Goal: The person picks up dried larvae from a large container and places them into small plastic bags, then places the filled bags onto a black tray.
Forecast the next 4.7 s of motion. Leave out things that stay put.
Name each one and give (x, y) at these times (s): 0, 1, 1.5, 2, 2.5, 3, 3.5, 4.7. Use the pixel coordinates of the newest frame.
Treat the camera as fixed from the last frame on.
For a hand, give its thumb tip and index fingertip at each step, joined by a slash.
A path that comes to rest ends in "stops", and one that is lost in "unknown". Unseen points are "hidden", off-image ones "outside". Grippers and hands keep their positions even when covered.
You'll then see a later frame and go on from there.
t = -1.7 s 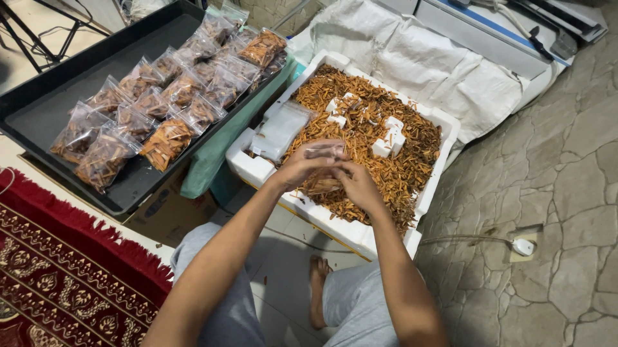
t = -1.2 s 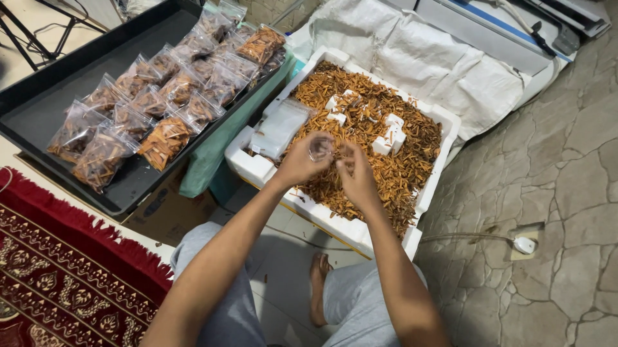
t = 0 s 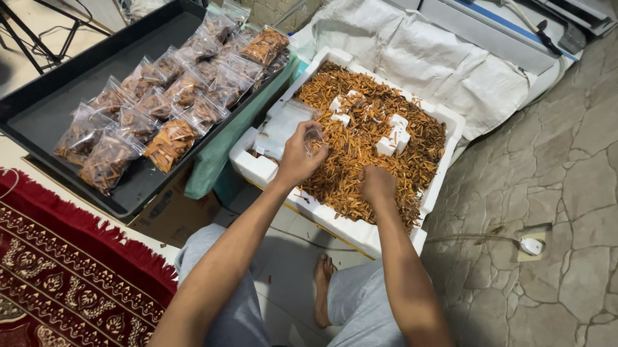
small clear plastic bag of dried larvae: (313, 147) (323, 152) (324, 151) (314, 159) (315, 160) (320, 166) (324, 169) (314, 151)
left hand: (327, 145)/(320, 126) (335, 160)/(333, 136) (336, 159)/(335, 137) (328, 141)/(321, 122) (329, 142)/(325, 126) (338, 162)/(339, 142) (339, 176)/(345, 157) (329, 151)/(322, 132)
right hand: (362, 185)/(364, 185) (339, 150)/(337, 148) (337, 155)/(333, 153) (370, 193)/(374, 199) (369, 180)/(375, 190) (347, 157)/(353, 141) (338, 165)/(330, 165) (351, 190)/(358, 194)

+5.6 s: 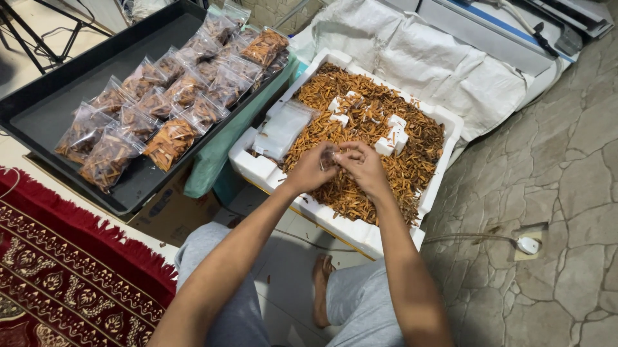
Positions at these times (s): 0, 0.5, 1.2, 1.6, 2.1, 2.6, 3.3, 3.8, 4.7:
small clear plastic bag of dried larvae: (327, 162) (323, 155) (322, 154) (323, 154) (323, 155) (328, 163) (328, 165) (322, 154) (312, 150)
left hand: (339, 173)/(340, 152) (335, 163)/(332, 143) (337, 160)/(331, 143) (337, 162)/(332, 143) (335, 161)/(331, 143) (338, 174)/(338, 153) (340, 173)/(339, 154) (336, 161)/(333, 140) (325, 146)/(320, 129)
right hand: (338, 156)/(342, 144) (360, 178)/(361, 180) (357, 199)/(358, 200) (357, 194)/(358, 196) (350, 184)/(349, 177) (346, 165)/(346, 159) (344, 164)/(343, 150) (358, 151)/(356, 141) (378, 146)/(375, 144)

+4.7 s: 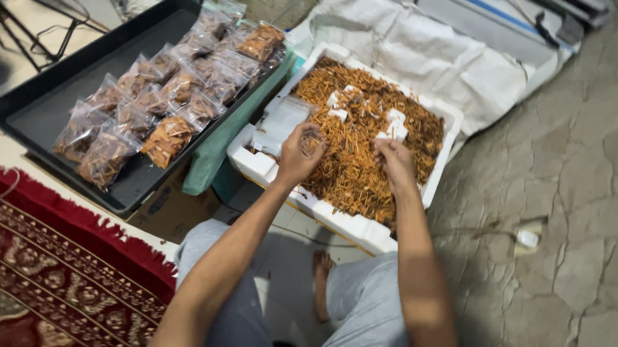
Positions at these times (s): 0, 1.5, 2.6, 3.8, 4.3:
small clear plastic bag of dried larvae: (311, 147) (313, 165) (321, 188) (353, 160) (343, 160)
left hand: (325, 144)/(319, 127) (330, 156)/(327, 134) (328, 178)/(348, 159) (330, 145)/(339, 173) (336, 155)/(333, 156)
right hand: (377, 143)/(375, 141) (365, 178)/(370, 179) (333, 173)/(331, 168) (374, 146)/(367, 150) (356, 168)/(354, 161)

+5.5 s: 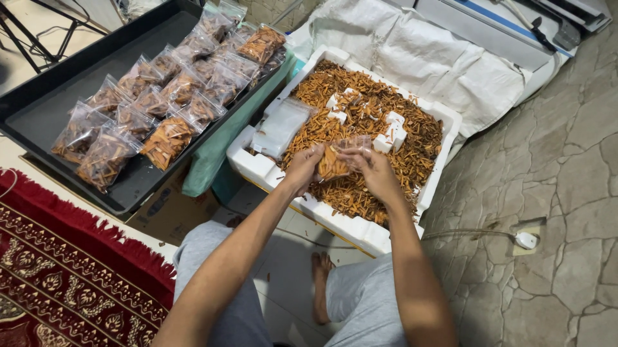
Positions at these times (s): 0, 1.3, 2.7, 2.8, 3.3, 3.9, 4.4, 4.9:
left hand: (325, 143)/(332, 156) (336, 165)/(338, 159) (330, 155)/(332, 160) (330, 155)/(333, 158) (328, 150)/(324, 161) (339, 155)/(334, 156) (332, 150)/(333, 160) (327, 151)/(332, 160)
right hand: (353, 158)/(341, 152) (367, 153)/(358, 155) (356, 167)/(345, 162) (356, 163)/(345, 155) (354, 163)/(345, 154) (352, 165)/(340, 157) stops

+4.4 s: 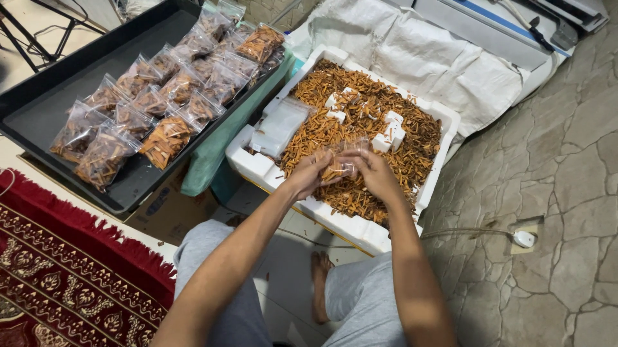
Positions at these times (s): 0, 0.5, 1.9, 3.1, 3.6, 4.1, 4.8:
small clear plastic bag of dried larvae: (339, 163) (340, 162) (343, 160) (323, 155) (333, 147) stops
left hand: (333, 148)/(334, 159) (328, 150)/(333, 159) (345, 165)/(337, 159) (331, 166)/(326, 152) (336, 166)/(331, 146) (332, 160)/(329, 143) (336, 165)/(332, 151)
right hand: (355, 159)/(343, 154) (357, 162)/(345, 157) (353, 159)/(351, 156) (328, 172)/(333, 159) (341, 157)/(345, 147) (340, 166)/(345, 150) (344, 154)/(347, 149)

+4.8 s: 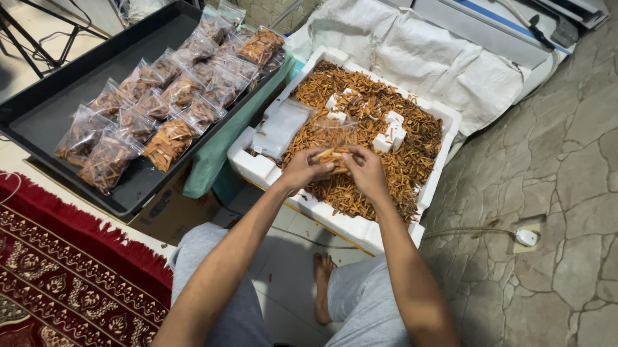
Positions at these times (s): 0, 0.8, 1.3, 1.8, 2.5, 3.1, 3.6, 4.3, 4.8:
small clear plastic bag of dried larvae: (333, 151) (327, 158) (322, 169) (311, 163) (314, 161) (319, 154) (314, 162) (319, 171) (327, 171)
left hand: (335, 165)/(331, 151) (332, 151)/(331, 145) (320, 147)/(333, 133) (326, 161)/(322, 137) (318, 170)/(316, 153) (327, 165)/(321, 142) (325, 169)/(317, 145) (322, 184)/(323, 160) (332, 186)/(329, 154)
right hand: (343, 154)/(345, 149) (341, 158)/(340, 155) (332, 159)/(329, 158) (333, 169)/(327, 163) (344, 197)/(346, 197) (352, 162)/(353, 158) (345, 169)/(344, 164) (344, 166)/(344, 165) (338, 169)/(337, 168)

